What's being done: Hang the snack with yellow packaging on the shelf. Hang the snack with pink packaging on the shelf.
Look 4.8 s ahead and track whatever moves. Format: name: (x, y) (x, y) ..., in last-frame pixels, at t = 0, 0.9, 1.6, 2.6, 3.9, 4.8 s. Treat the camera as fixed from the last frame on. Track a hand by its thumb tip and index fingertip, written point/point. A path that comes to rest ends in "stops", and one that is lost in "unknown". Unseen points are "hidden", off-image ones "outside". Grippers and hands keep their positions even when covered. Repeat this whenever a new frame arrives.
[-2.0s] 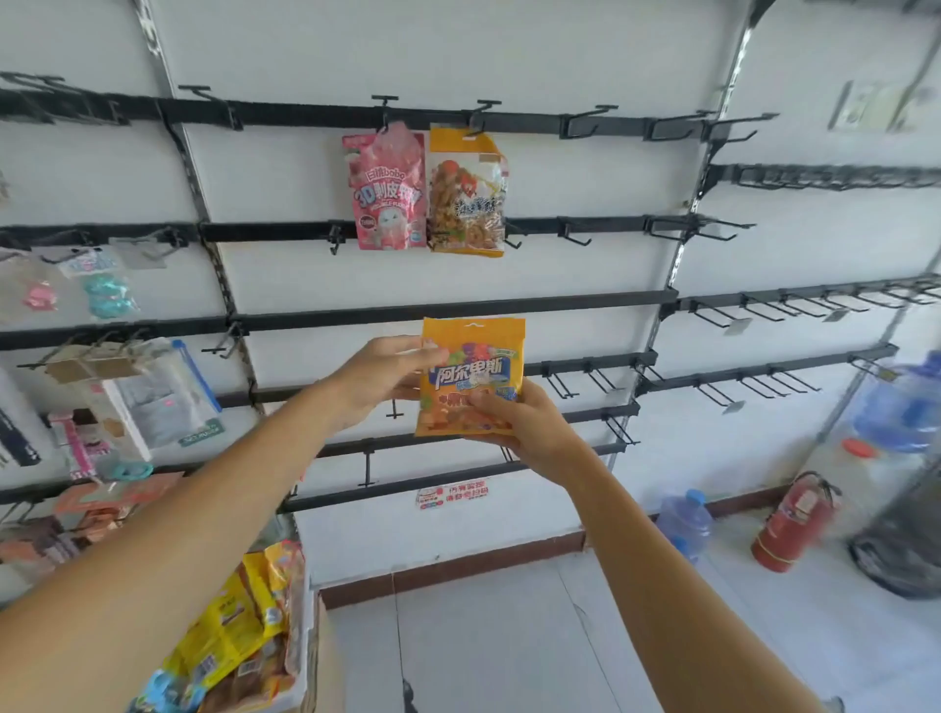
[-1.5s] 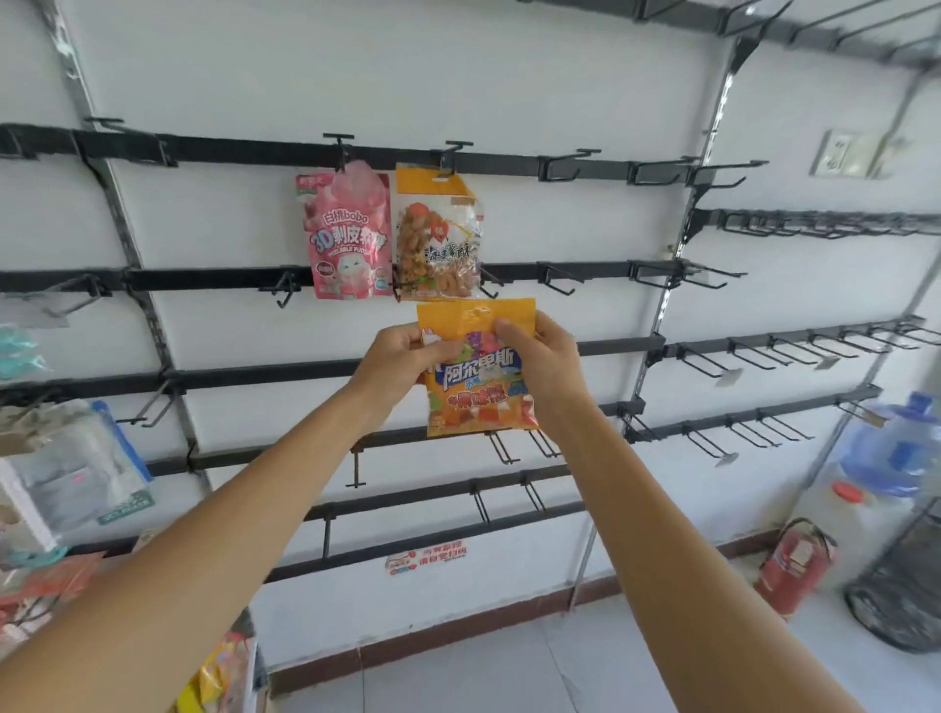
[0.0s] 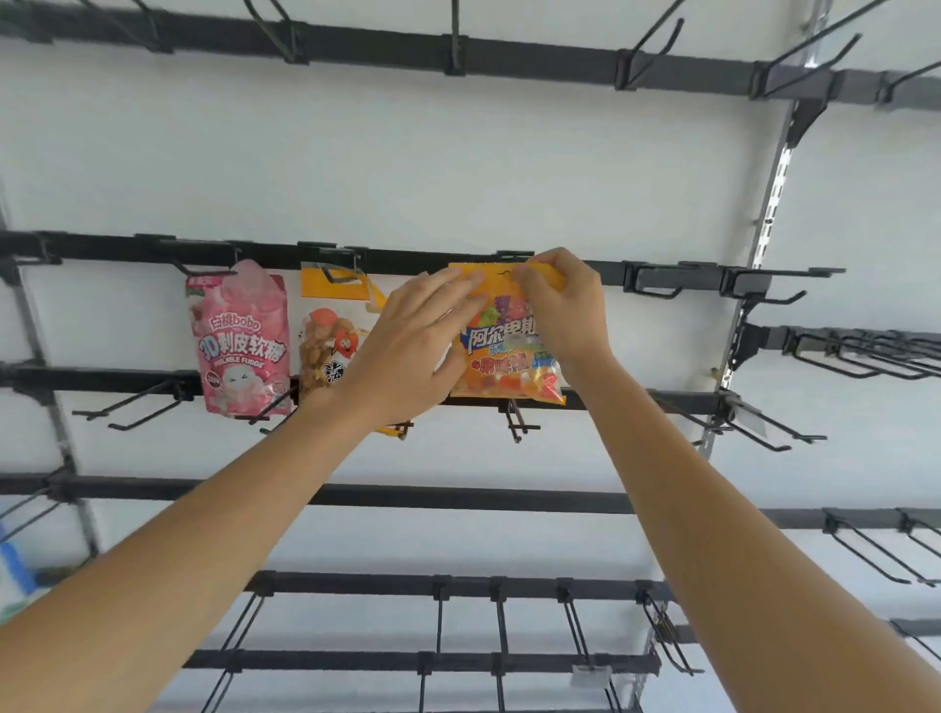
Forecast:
left hand: (463, 338)/(481, 295) (476, 346)/(492, 315) (456, 367)/(470, 324) outside outside outside
right hand: (524, 270)/(519, 276) (531, 300)/(544, 284) (482, 355)/(485, 345) outside outside outside

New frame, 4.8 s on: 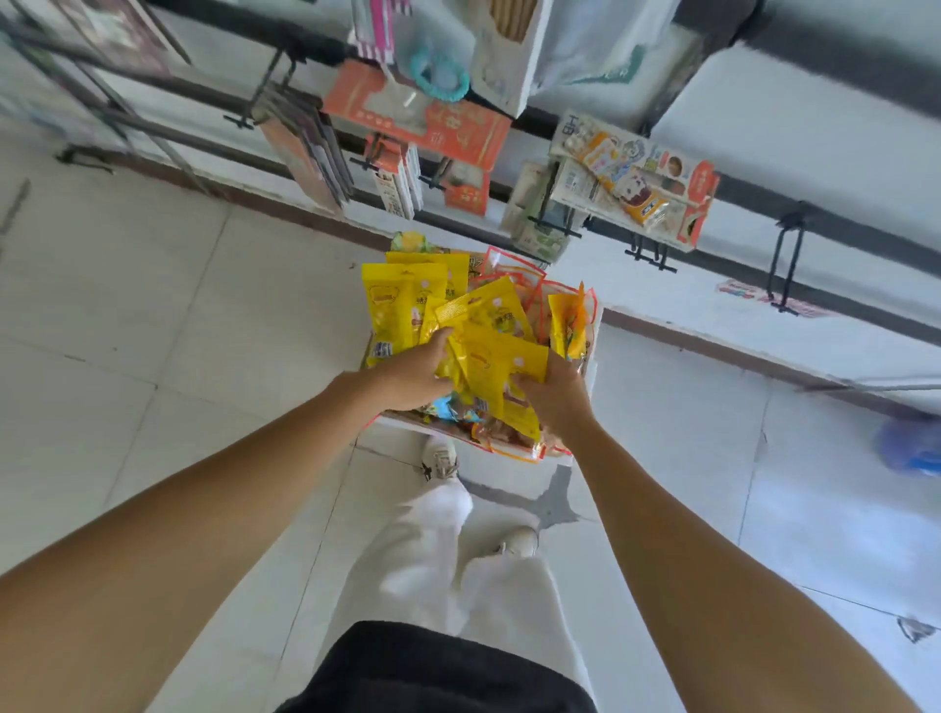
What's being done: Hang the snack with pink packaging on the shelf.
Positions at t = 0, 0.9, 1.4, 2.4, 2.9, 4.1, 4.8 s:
yellow rabbit gummy bag: (496, 378) outside outside hidden hidden hidden hidden
left hand: (453, 380)/(453, 322) outside outside unknown
right hand: (519, 375)/(519, 351) outside outside unknown

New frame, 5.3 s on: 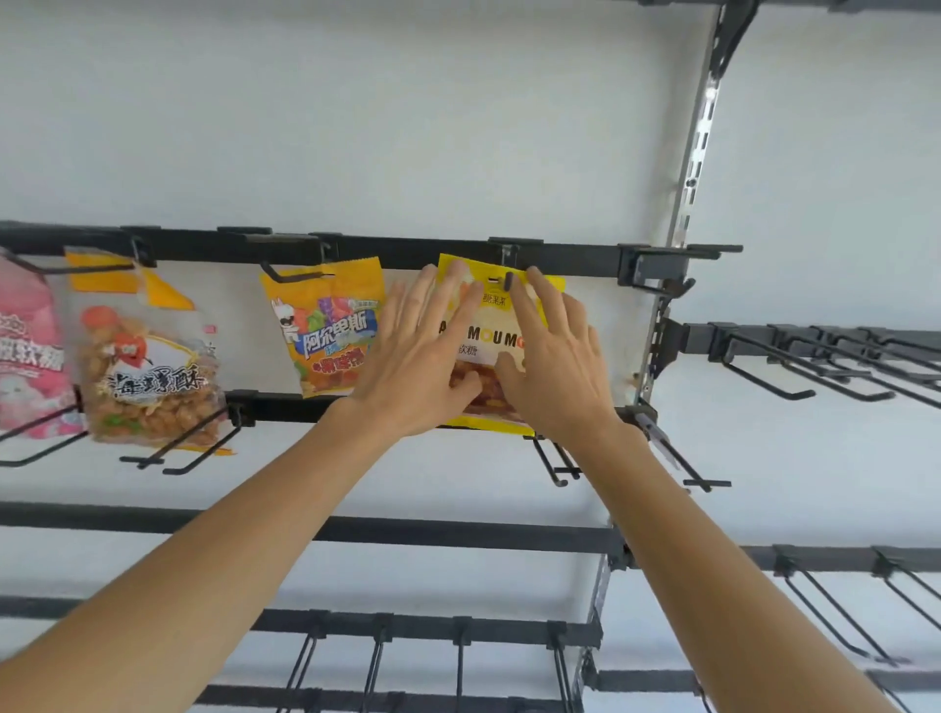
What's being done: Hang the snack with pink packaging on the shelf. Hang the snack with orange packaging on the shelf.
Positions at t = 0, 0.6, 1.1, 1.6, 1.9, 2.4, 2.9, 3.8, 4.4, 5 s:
left hand: (476, 366)/(475, 280) (261, 564)/(276, 479) outside outside outside outside outside outside outside outside
right hand: (503, 355)/(515, 278) (306, 566)/(323, 487) outside outside outside outside outside outside outside outside

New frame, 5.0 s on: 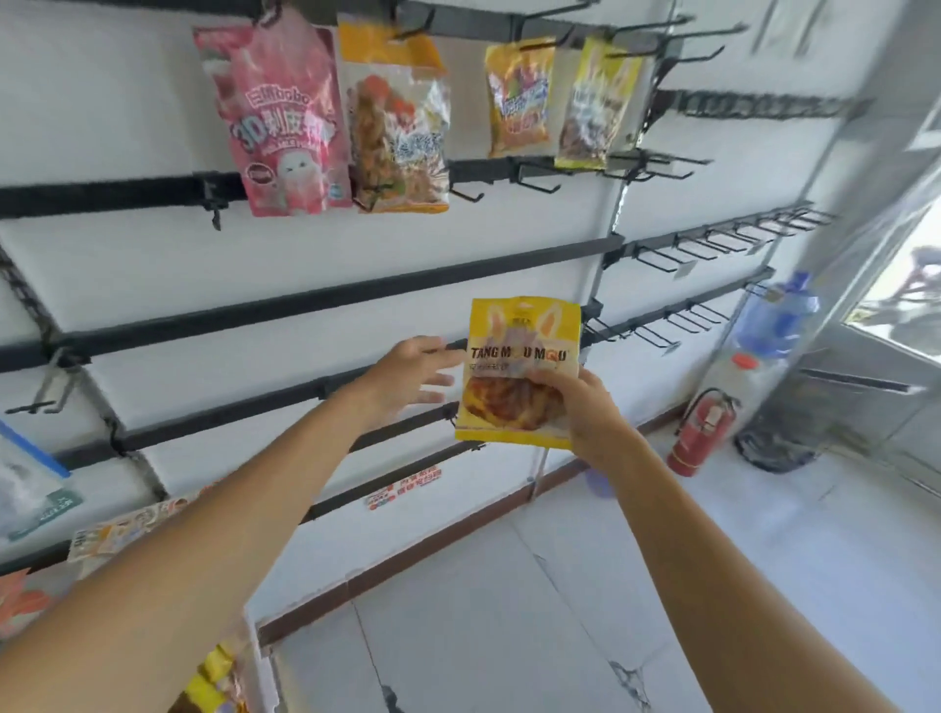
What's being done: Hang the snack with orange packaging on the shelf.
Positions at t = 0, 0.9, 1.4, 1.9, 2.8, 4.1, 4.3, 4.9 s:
yellow rabbit gummy bag: (519, 372) (696, 229) (664, 172) (646, 105) (609, 116) (603, 106) stops
left hand: (466, 352)/(458, 351) (645, 167)/(643, 178) (672, 109)/(664, 112) (667, 27)/(659, 35) (609, 57)/(603, 45) (566, 347)/(541, 313) (534, 421)/(498, 384) outside/(228, 672)
right hand: (528, 375)/(525, 366) (736, 171)/(741, 180) (703, 115)/(707, 121) (683, 36)/(685, 53) (634, 74)/(637, 63) (600, 324)/(570, 296) (569, 393)/(527, 361) (326, 657)/(283, 652)

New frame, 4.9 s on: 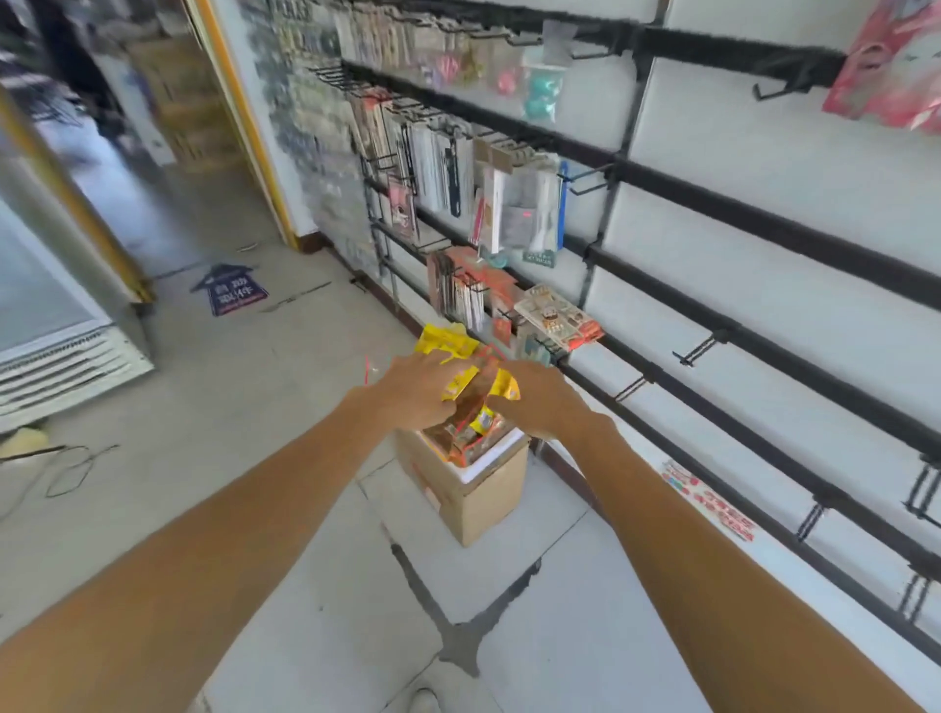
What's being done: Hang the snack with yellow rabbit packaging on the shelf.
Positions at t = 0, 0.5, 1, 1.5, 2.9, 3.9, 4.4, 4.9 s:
yellow rabbit gummy bag: hidden (448, 383) (448, 383) (442, 380) (520, 376) outside outside hidden
left hand: (448, 402)/(471, 358) (425, 354)/(437, 334) (419, 347)/(427, 334) (422, 357)/(436, 350) (514, 341)/(529, 342) (884, 472)/(919, 485) outside unknown
right hand: (489, 399)/(488, 379) (449, 351)/(460, 340) (453, 355)/(464, 350) (455, 374)/(468, 366) (565, 366)/(595, 358) (928, 576)/outside outside unknown

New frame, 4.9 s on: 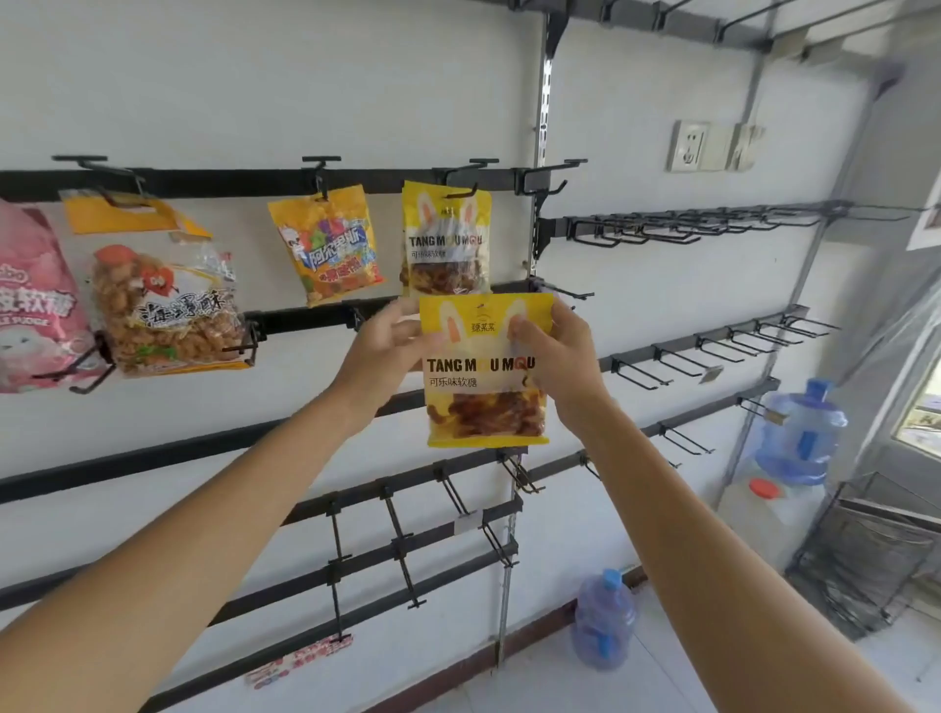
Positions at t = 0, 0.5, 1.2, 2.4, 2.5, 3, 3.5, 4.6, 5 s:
yellow rabbit gummy bag: (485, 369) (490, 250) (488, 229) (483, 237) (476, 236) (515, 243) (515, 243) hidden hidden
left hand: (447, 335)/(443, 313) (453, 196)/(453, 192) (461, 225)/(457, 176) (454, 265)/(444, 210) (439, 269)/(432, 213) (394, 310)/(386, 271) outside/(20, 667) outside outside
right hand: (517, 321)/(514, 323) (502, 198)/(511, 202) (485, 184)/(498, 189) (471, 229)/(474, 209) (456, 250)/(462, 220) (413, 311)/(400, 278) (205, 627)/(155, 569) outside outside

